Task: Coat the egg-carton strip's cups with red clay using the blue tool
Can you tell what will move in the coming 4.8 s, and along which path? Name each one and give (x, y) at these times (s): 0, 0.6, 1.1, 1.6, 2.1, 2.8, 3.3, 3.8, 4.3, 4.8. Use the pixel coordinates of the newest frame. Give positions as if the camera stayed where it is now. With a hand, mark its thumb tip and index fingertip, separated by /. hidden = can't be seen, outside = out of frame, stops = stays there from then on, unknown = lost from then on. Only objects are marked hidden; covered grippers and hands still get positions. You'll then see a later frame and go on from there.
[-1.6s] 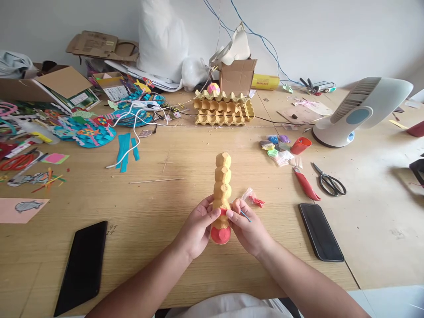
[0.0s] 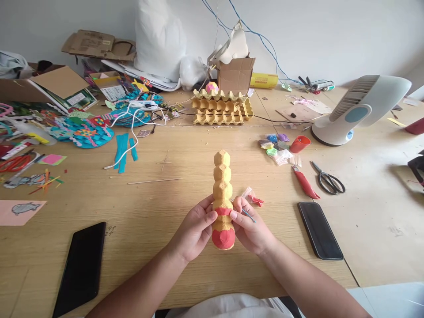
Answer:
left hand: (218, 210)/(223, 193) (224, 215)/(222, 191) (223, 215)/(220, 190) (223, 217)/(222, 191) (221, 219)/(225, 193) (225, 215)/(225, 198) (217, 207)/(222, 199) (223, 215)/(223, 200) (219, 209)/(225, 196) (215, 204)/(226, 196)
right hand: (232, 210)/(241, 213) (227, 214)/(241, 215) (229, 216)/(242, 215) (227, 213)/(242, 216) (229, 212)/(243, 215) (228, 215)/(241, 216) (231, 210)/(241, 215) (225, 219)/(238, 216) (231, 211)/(242, 214) (234, 209)/(243, 213)

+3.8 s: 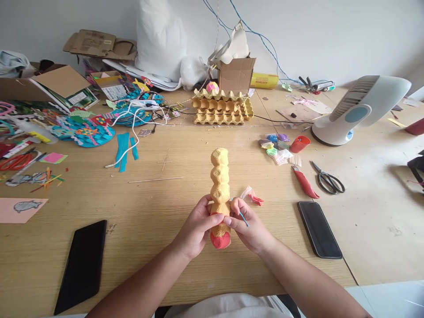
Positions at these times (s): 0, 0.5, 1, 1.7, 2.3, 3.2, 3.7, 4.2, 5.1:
left hand: (223, 213)/(223, 199) (219, 208)/(225, 195) (215, 203)/(226, 195) (217, 203)/(223, 194) (221, 207)/(223, 198) (220, 208)/(222, 193) (222, 211)/(224, 196) (223, 212)/(222, 191) (218, 212)/(222, 191)
right hand: (225, 218)/(238, 215) (231, 209)/(242, 213) (233, 207)/(243, 212) (234, 206)/(241, 210) (230, 210)/(240, 213) (229, 211)/(242, 212) (222, 221)/(241, 215) (226, 212)/(243, 213) (232, 213)/(247, 217)

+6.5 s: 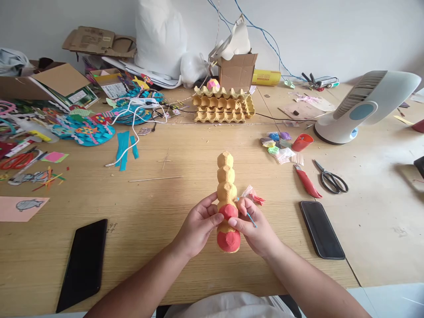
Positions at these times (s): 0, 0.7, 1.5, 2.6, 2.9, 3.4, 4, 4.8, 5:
left hand: (224, 213)/(224, 192) (224, 218)/(221, 190) (222, 216)/(223, 192) (216, 210)/(223, 196) (218, 211)/(224, 195) (215, 210)/(222, 195) (212, 204)/(222, 198) (215, 203)/(220, 201) (216, 205)/(220, 201)
right hand: (229, 219)/(246, 216) (231, 221)/(245, 215) (237, 212)/(248, 215) (233, 213)/(246, 216) (234, 212)/(245, 216) (232, 215)/(244, 218) stops

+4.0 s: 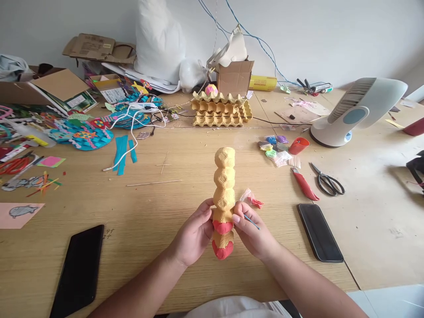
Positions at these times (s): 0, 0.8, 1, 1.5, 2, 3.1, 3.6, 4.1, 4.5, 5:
thin blue sculpting tool: (251, 221) (250, 222) (249, 222) (249, 223) (245, 221) (245, 210) (248, 221) (249, 224) (250, 223) (254, 224)
left hand: (211, 208)/(220, 202) (214, 207)/(219, 205) (214, 209)/(219, 204) (216, 209)/(218, 206) (219, 211)/(224, 209) (214, 206)/(221, 196) (219, 215)/(220, 194) (223, 220)/(218, 193) (222, 223)/(221, 194) (220, 223)/(222, 194)
right hand: (233, 216)/(242, 221) (229, 219)/(243, 222) (231, 219)/(243, 221) (231, 219)/(243, 221) (227, 223)/(241, 219) (235, 208)/(241, 211) (229, 219)/(243, 218) (227, 220)/(245, 221) (228, 219)/(247, 221) (230, 222)/(249, 222)

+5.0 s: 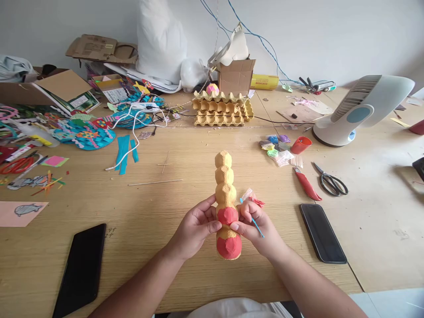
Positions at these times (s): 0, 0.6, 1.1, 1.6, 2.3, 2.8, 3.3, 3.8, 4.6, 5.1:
left hand: (221, 222)/(223, 194) (216, 217)/(223, 194) (218, 216)/(224, 195) (213, 215)/(223, 194) (219, 220)/(225, 197) (223, 223)/(231, 200) (221, 223)/(229, 200) unknown
right hand: (231, 221)/(250, 222) (235, 219)/(250, 222) (237, 216)/(249, 223) (234, 221)/(250, 225) (236, 225)/(249, 224) (240, 219)/(249, 224) (240, 216)/(250, 226) (240, 215)/(250, 224) (237, 221)/(249, 223) (235, 223)/(249, 222)

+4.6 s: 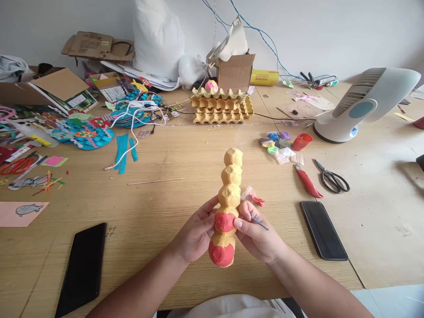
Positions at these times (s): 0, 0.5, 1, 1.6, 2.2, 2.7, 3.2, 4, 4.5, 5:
yellow egg-carton strip with red clay: (228, 207) (227, 207) (227, 206) (227, 204) (227, 203) (228, 201) (228, 200) (227, 199) (224, 199) (224, 199)
thin blue sculpting tool: (258, 223) (257, 223) (255, 222) (254, 220) (254, 220) (257, 220) (258, 223) (252, 224) (248, 224) (253, 220)
left hand: (219, 214)/(226, 196) (217, 212)/(224, 195) (217, 211)/(222, 195) (223, 220)/(220, 193) (224, 222)/(220, 192) (222, 219)/(221, 192) (219, 221)/(222, 197) (226, 225)/(225, 205) (223, 217)/(224, 206) (220, 214)/(223, 203)
right hand: (237, 220)/(249, 221) (235, 222)/(249, 220) (235, 222)/(247, 220) (233, 215)/(249, 218) (233, 218)/(248, 217) (238, 217)/(249, 218) (240, 215)/(249, 220) (231, 222)/(244, 222) (228, 221)/(242, 221) (234, 212)/(242, 217)

